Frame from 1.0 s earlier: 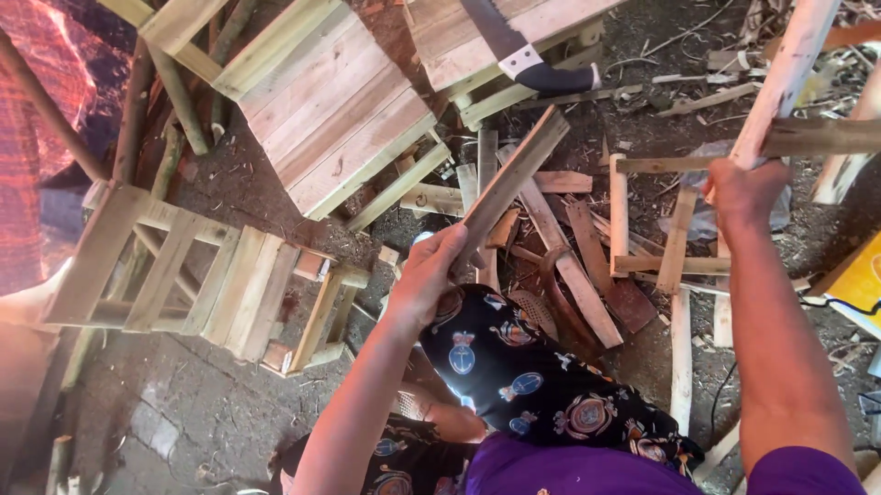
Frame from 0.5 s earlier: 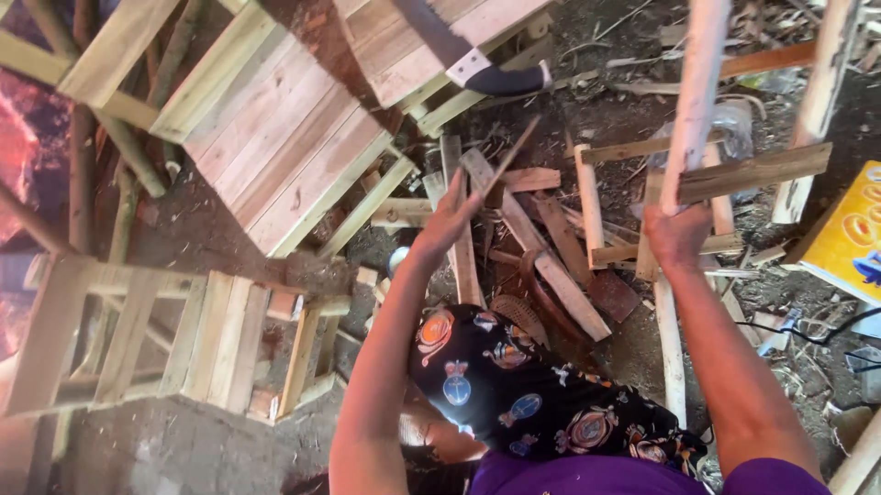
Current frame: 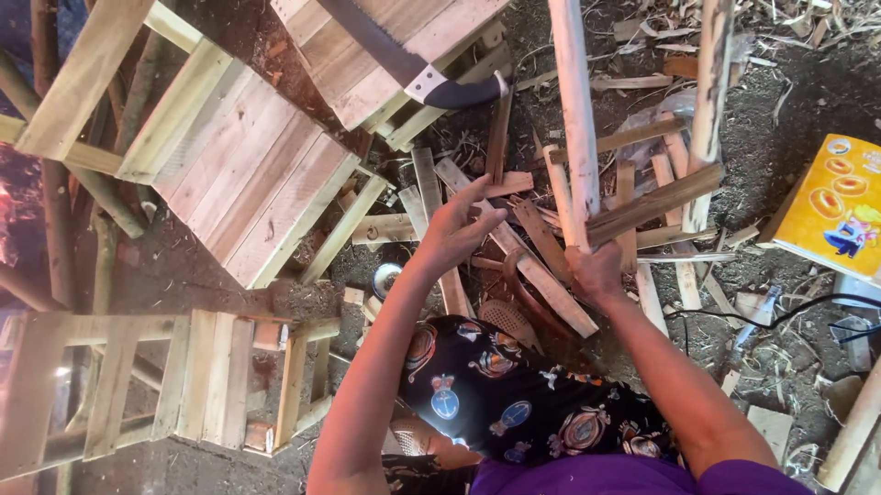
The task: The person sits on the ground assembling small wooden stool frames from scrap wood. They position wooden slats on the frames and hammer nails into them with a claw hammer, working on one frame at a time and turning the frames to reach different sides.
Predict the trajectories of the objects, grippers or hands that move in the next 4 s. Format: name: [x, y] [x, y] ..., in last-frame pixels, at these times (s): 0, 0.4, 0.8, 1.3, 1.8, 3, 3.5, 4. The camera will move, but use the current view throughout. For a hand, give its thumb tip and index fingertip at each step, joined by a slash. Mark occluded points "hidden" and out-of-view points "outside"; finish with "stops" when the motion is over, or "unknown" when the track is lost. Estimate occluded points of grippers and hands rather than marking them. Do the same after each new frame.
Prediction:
pale peeled wooden pole: [574, 103] [562, 128] [548, 126] [553, 127] [591, 142] [551, 81] stops
wooden pole with dark bark streaks: [709, 103] [680, 116] [667, 121] [654, 117] [646, 108] [645, 109] [642, 106] [662, 93]
dark wooden cross slat: [654, 203] [629, 212] [603, 209] [613, 195] [596, 197] [588, 192] [594, 195] [643, 208]
left hand: [507, 213]/[489, 175] [528, 234]/[512, 196] [554, 198]/[522, 169] [552, 201]/[523, 167] [590, 241]/[564, 206] [522, 239]/[517, 193] [540, 223]/[544, 202] [583, 250]/[590, 224]
right hand: [571, 247]/[571, 252] [533, 259]/[540, 271] [514, 258]/[524, 260] [533, 247]/[542, 250] [551, 298]/[558, 322] [619, 210]/[632, 201] [626, 203]/[632, 204] [640, 173]/[660, 171]

